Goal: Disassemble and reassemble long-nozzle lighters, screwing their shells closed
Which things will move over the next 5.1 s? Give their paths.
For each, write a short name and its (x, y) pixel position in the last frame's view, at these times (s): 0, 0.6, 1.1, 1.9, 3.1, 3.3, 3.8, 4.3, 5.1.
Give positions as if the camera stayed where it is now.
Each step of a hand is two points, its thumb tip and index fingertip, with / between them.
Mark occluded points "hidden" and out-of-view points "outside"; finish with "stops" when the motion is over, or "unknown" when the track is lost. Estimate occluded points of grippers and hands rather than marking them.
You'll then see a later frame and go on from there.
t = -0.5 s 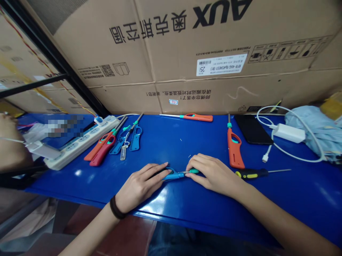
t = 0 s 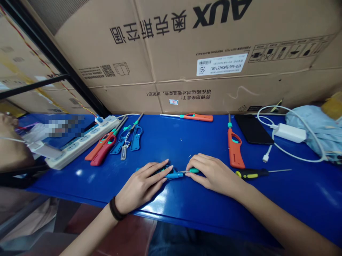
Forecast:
left hand: (164, 182)/(174, 169) (164, 183)/(171, 174) (166, 181)/(169, 164) (169, 181)/(173, 169) (169, 173)/(171, 172) (169, 172)/(170, 171) (174, 170)/(173, 170) (173, 171)/(175, 168) (168, 176)/(175, 170)
right hand: (187, 174)/(188, 173) (186, 175)/(187, 174) (183, 176)/(179, 172) (182, 177)/(177, 174) (186, 174)/(179, 170) (186, 174)/(179, 170) (186, 176)/(179, 171) (185, 177)/(178, 171) (184, 180)/(180, 179)

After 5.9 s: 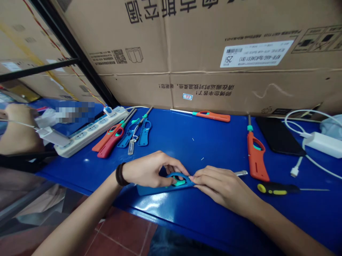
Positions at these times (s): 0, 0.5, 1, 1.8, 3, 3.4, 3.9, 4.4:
blue long-nozzle lighter: (181, 182) (182, 181) (183, 180) (191, 189) (203, 170) (224, 153) (232, 154) (222, 156)
left hand: (177, 183)/(192, 178) (186, 182)/(190, 174) (187, 186)/(184, 189) (203, 194)/(198, 212) (186, 168)/(183, 169) (203, 133)/(207, 137) (221, 159)/(221, 138) (217, 150)/(215, 146)
right hand: (198, 185)/(193, 184) (200, 182)/(194, 184) (204, 182)/(194, 180) (199, 194)/(189, 184) (209, 175)/(204, 180) (216, 156)/(208, 166) (222, 155)/(213, 164) (215, 152)/(209, 163)

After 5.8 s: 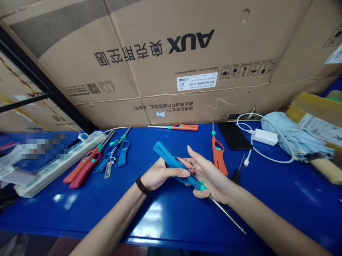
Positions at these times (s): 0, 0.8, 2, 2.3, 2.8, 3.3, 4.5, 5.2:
blue long-nozzle lighter: (182, 171) (179, 161) (200, 135) (203, 132) stops
blue lighter shell half: (102, 164) (102, 164) (102, 164) (102, 164) (102, 164) (99, 168) (117, 197) (121, 201)
blue lighter shell half: (122, 154) (122, 154) (122, 154) (122, 154) (122, 154) hidden (149, 173) (157, 177)
lighter mechanism with nozzle, wires and gas tank: (113, 154) (113, 154) (113, 154) (113, 154) (113, 154) (121, 137) (141, 156) (151, 160)
green plastic trigger: (114, 143) (114, 143) (114, 143) (114, 143) (114, 143) hidden (134, 160) (142, 164)
left hand: (189, 173)/(191, 167) (185, 159)/(186, 154) (181, 153)/(185, 159) (180, 155)/(184, 160) (145, 142)/(148, 143) (129, 145)/(119, 137) (148, 169)/(144, 155) (156, 178)/(153, 160)
right hand: (187, 145)/(180, 166) (184, 149)/(178, 157) unknown

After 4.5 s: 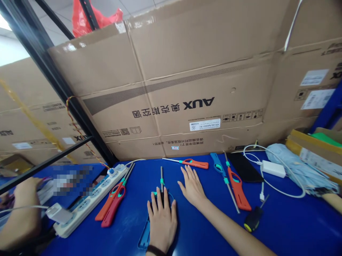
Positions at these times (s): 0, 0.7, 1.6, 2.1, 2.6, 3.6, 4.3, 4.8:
blue lighter shell half: (144, 236) (150, 241) (144, 229) (159, 202) (176, 185) (176, 198) (179, 194) (183, 194)
blue lighter shell half: (172, 208) (181, 213) (178, 214) (186, 210) (180, 203) (184, 232) (198, 250) (198, 250)
lighter mechanism with nozzle, wires and gas tank: (162, 189) (172, 194) (176, 195) (193, 193) (185, 191) (183, 203) (193, 208) (188, 210)
green plastic trigger: (155, 193) (164, 198) (168, 195) (185, 189) (188, 182) stops
left hand: (170, 203)/(166, 188) (179, 214)/(176, 194) (178, 220)/(179, 197) (188, 215)/(193, 193) (169, 179)/(174, 176) (170, 197)/(171, 197) (173, 196)/(173, 198) (171, 221)/(171, 220)
right hand: (180, 181)/(181, 168) (202, 177)/(199, 166) (210, 174)/(207, 162) (196, 193)/(189, 185) (201, 188)/(193, 183) (193, 209)/(190, 207) (209, 199)/(207, 202) (196, 209)/(196, 208)

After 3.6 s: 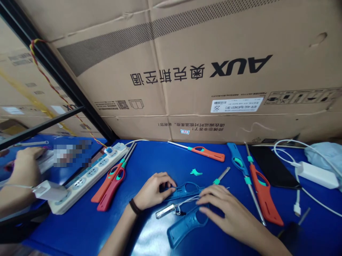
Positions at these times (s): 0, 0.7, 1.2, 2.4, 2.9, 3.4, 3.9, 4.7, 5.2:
blue lighter shell half: (182, 192) (187, 189) (193, 189) stops
blue lighter shell half: (187, 226) (200, 242) stops
lighter mechanism with nozzle, wires and gas tank: (190, 200) (203, 207) (196, 209) (203, 218) (201, 201) (198, 196) (200, 199) (202, 195) (202, 200)
green plastic trigger: (196, 173) (196, 173) (196, 173) (203, 166) (222, 179) hidden hidden (225, 188) (224, 189)
left hand: (175, 190)/(176, 189) (178, 190)/(178, 191) (175, 219)/(174, 216) (192, 236)/(191, 233) (195, 205)/(193, 208) (194, 204)/(192, 192) (190, 202)/(196, 192) (195, 201)/(195, 186) (191, 207)/(187, 193)
right hand: (203, 211)/(199, 206) (224, 200)/(220, 203) (207, 211)/(207, 208) (201, 164)/(199, 164) (218, 167)/(213, 167) (220, 189)/(212, 184) (218, 194)/(215, 192) stops

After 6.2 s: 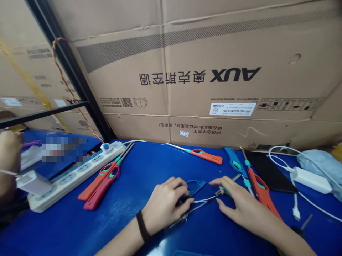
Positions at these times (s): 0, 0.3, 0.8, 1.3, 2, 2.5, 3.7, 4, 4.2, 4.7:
lighter mechanism with nozzle, wires and gas tank: (203, 201) (200, 202) (205, 204) (215, 199) (201, 209) (204, 210) (206, 200) (205, 199) stops
green plastic trigger: (225, 190) (215, 190) (216, 196) (208, 215) (209, 208) (209, 201) (194, 181) (193, 183) (191, 187) (192, 182)
left hand: (191, 201)/(188, 200) (194, 199)/(194, 192) (196, 205)/(203, 199) (198, 209)/(204, 201) (191, 205)/(205, 200) (191, 203)/(204, 200) (186, 195)/(192, 184) (184, 199)/(189, 188) (185, 196)/(188, 187) (184, 195)/(186, 188)
right hand: (220, 197)/(211, 189) (210, 191)/(201, 178) (213, 200)/(201, 182) (208, 221)/(201, 186) (209, 216)/(205, 182) (212, 209)/(207, 179) (192, 186)/(195, 187) (189, 187)/(187, 183) (190, 183)/(186, 183) (191, 189)/(186, 181)

